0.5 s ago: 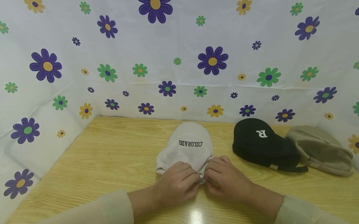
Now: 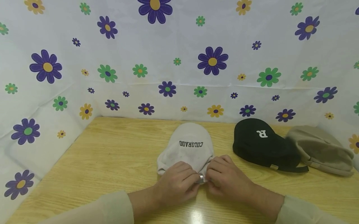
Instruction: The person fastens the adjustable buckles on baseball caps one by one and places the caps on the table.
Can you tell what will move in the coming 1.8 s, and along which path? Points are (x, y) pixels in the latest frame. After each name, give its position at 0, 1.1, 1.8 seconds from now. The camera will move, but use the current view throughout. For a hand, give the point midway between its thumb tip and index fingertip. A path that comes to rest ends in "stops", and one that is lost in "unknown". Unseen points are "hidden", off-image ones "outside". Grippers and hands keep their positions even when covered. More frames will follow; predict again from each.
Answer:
right hand: (203, 176) (209, 172) unknown

